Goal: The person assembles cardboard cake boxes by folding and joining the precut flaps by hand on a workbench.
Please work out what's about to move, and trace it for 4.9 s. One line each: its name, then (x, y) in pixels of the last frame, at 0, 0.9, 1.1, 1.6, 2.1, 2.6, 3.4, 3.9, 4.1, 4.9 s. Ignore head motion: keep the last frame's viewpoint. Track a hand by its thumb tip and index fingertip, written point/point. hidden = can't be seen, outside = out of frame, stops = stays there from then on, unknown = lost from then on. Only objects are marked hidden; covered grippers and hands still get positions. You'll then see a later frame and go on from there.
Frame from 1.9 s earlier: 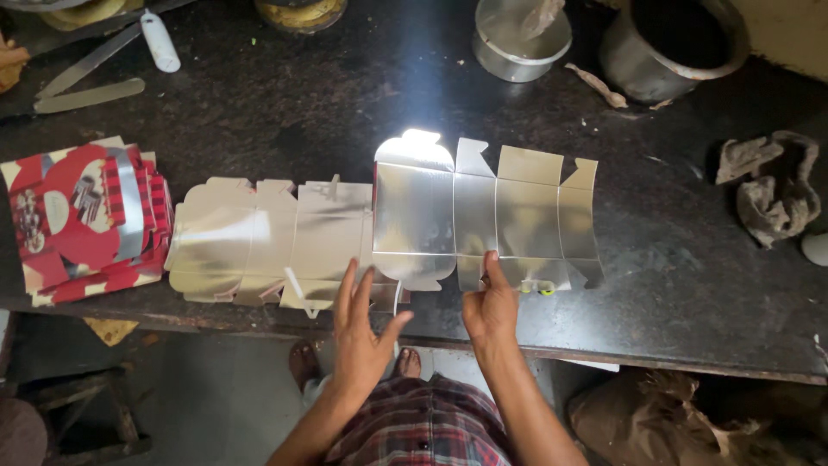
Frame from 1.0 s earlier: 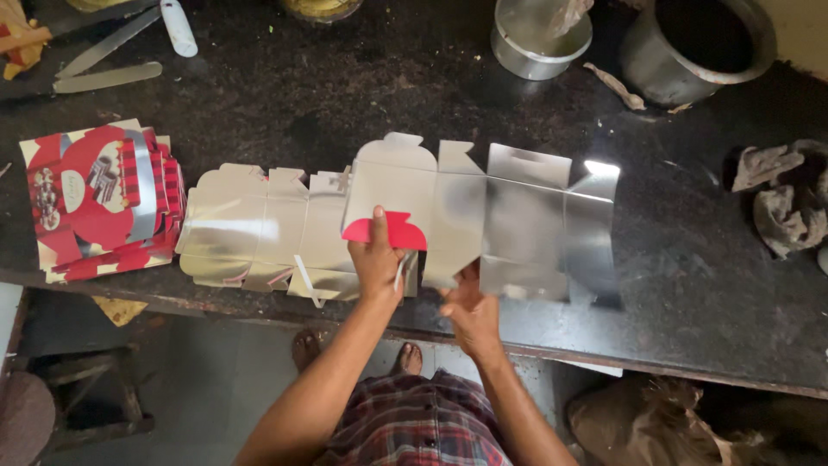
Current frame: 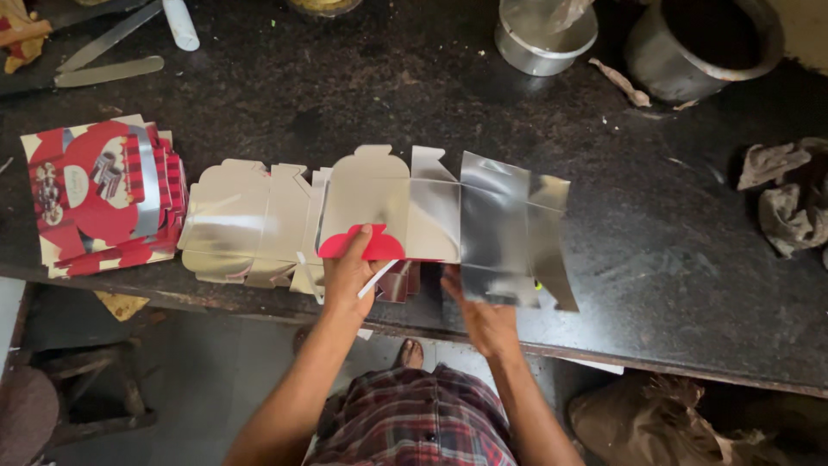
red and silver cake box blank: (446, 227) (435, 228) (425, 226) (431, 230) (424, 227) (407, 238) (431, 199) (427, 208) (448, 225) (418, 247)
left hand: (364, 229)/(364, 225) (345, 239)/(343, 236) (330, 231)/(329, 227) (342, 240)/(347, 243) (317, 229)/(321, 219) (287, 196)/(309, 194) (414, 264)/(412, 254) (396, 267)/(399, 257) (425, 297)/(436, 287) (369, 252)/(433, 249)
right hand: (476, 293)/(472, 269) (512, 268)/(498, 265) (519, 285)/(521, 268) (536, 279)/(564, 240) (521, 270)/(548, 261) (529, 264)/(529, 243) (442, 292)/(457, 257) (516, 268)/(503, 253) (476, 263)/(475, 256) (419, 338)/(456, 265)

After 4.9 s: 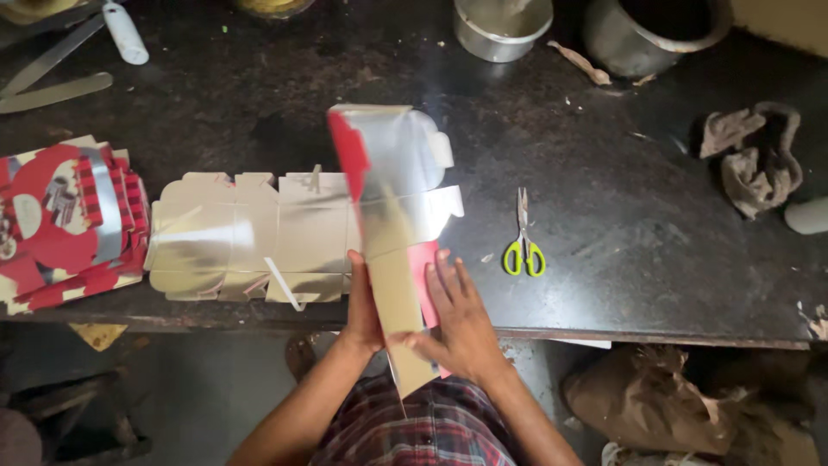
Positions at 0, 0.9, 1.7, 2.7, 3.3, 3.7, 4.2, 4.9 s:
red and silver cake box blank: (399, 246) (421, 262) (407, 256) (399, 257) (418, 241) (422, 242) (424, 261) (430, 338)
left hand: (349, 254)/(414, 247) (383, 249)/(389, 214) (395, 245)/(408, 222) (379, 235)/(400, 223) (339, 208)/(376, 197) (387, 251)/(381, 253) (378, 256)/(383, 261) (368, 280)/(378, 262)
right hand: (405, 337)/(437, 262) (458, 241)/(452, 234) (396, 298)/(444, 227) (421, 251)/(452, 185) (468, 229)/(471, 252) (464, 231)/(458, 234) (467, 265)/(466, 255) (466, 294)/(449, 281)

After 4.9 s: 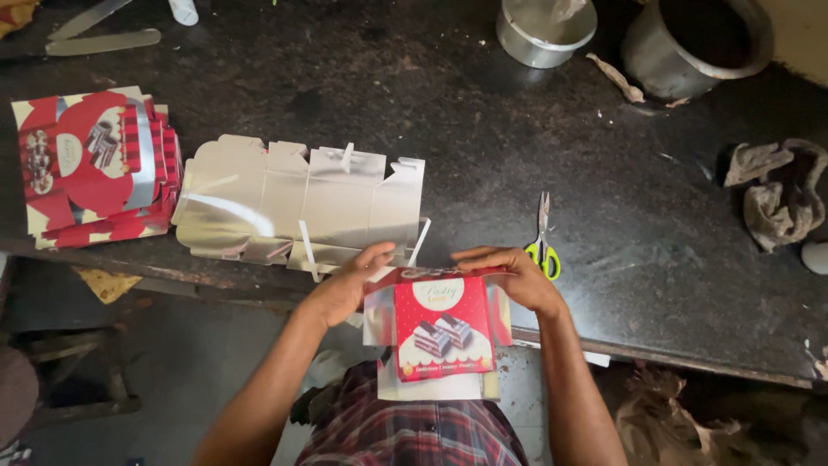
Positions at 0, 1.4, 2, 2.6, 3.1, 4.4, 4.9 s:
red and silver cake box blank: (437, 324) (425, 243) (420, 242) (405, 245) (247, 192) (81, 140) (80, 127)
left hand: (382, 261)/(391, 246) (379, 239)/(360, 226) (366, 250)/(352, 233) (381, 250)/(378, 231) (229, 198)/(202, 165) (135, 163)/(88, 131) (132, 151)/(90, 107)
right hand: (476, 283)/(460, 269) (493, 266)/(481, 260) (477, 254)/(479, 243) (468, 241)/(466, 217) (332, 191)/(337, 176) (183, 195)/(167, 160) (249, 265)/(256, 233)

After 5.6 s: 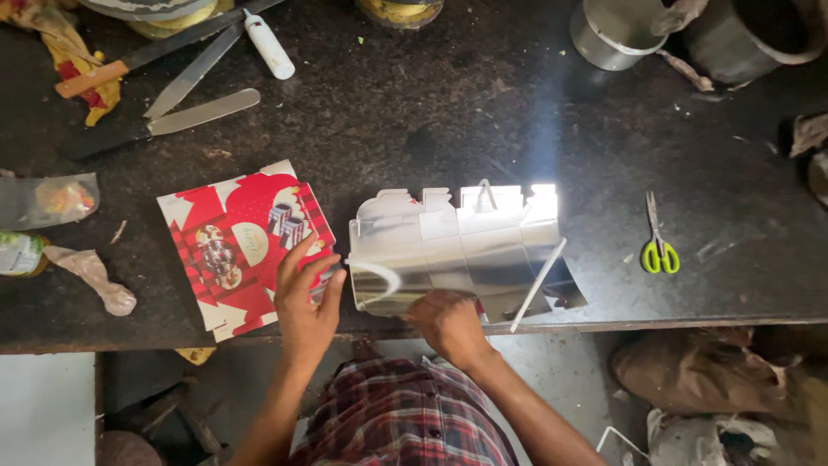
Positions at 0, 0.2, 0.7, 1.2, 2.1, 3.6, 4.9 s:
red and silver cake box blank: (461, 254) (456, 261) (432, 263) (440, 201) (526, 228) (717, 242) (787, 247)
left hand: (341, 272)/(335, 259) (339, 275)/(331, 258) (404, 327)/(415, 267) (314, 177)/(314, 155) (454, 314)/(473, 262) (552, 313)/(557, 283) (517, 307)/(546, 271)
right hand: (414, 321)/(411, 318) (415, 315)/(416, 312) (395, 361)/(416, 343) (620, 264)/(700, 224) (576, 301)/(592, 287) (673, 288)/(665, 270) (659, 278)/(649, 259)

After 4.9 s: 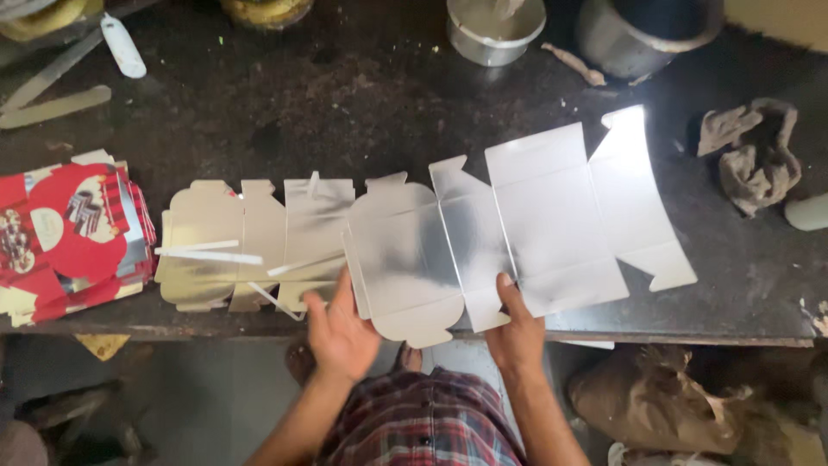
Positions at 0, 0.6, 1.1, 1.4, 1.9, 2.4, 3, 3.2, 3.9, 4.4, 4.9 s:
red and silver cake box blank: (505, 233) (387, 291) (482, 253) (486, 249) (486, 243) (490, 244) (491, 248) (494, 252) (442, 267) (443, 268) (443, 284)
left hand: (320, 301)/(368, 266) (382, 285)/(405, 273) (363, 272)/(391, 262) (362, 267)/(396, 256) (382, 270)/(395, 268) (365, 262)/(381, 259) (371, 264)/(383, 278) (375, 277)/(384, 258) (397, 223)/(392, 215) (386, 247)/(415, 232) (429, 230)/(426, 234)
right hand: (502, 280)/(504, 260) (450, 300)/(455, 262) (503, 280)/(490, 269) (490, 283)/(490, 270) (490, 285)/(483, 279) (494, 287)/(499, 269) (501, 288)/(500, 279) (501, 287)/(502, 278) (476, 261)/(499, 224) (507, 206)/(514, 197) (488, 218)/(494, 212)

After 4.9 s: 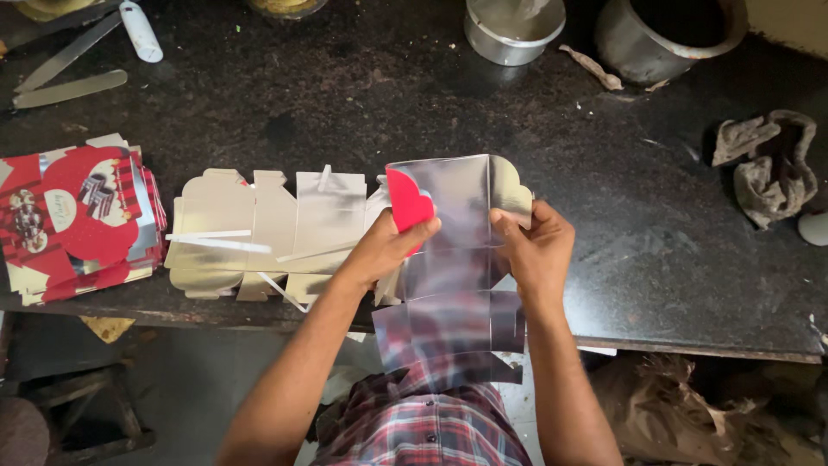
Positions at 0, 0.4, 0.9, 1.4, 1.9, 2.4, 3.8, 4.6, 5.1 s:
red and silver cake box blank: (449, 278) (460, 266) (459, 267) (479, 263) (469, 257) (456, 260) (422, 184) (389, 171) (373, 168)
left hand: (438, 223)/(433, 228) (438, 232)/(447, 228) (397, 212)/(424, 204) (382, 220)/(436, 231) (411, 224)/(449, 228) (433, 228)/(439, 236) (342, 198)/(412, 204) (377, 188)/(398, 182) (333, 162)/(364, 158)
right hand: (496, 214)/(502, 208) (489, 218)/(491, 195) (482, 233)/(532, 187) (511, 218)/(518, 221) (509, 210)/(517, 210) (493, 222)/(503, 210) (466, 214)/(469, 213) (395, 229)/(417, 184) (450, 239)/(456, 235)

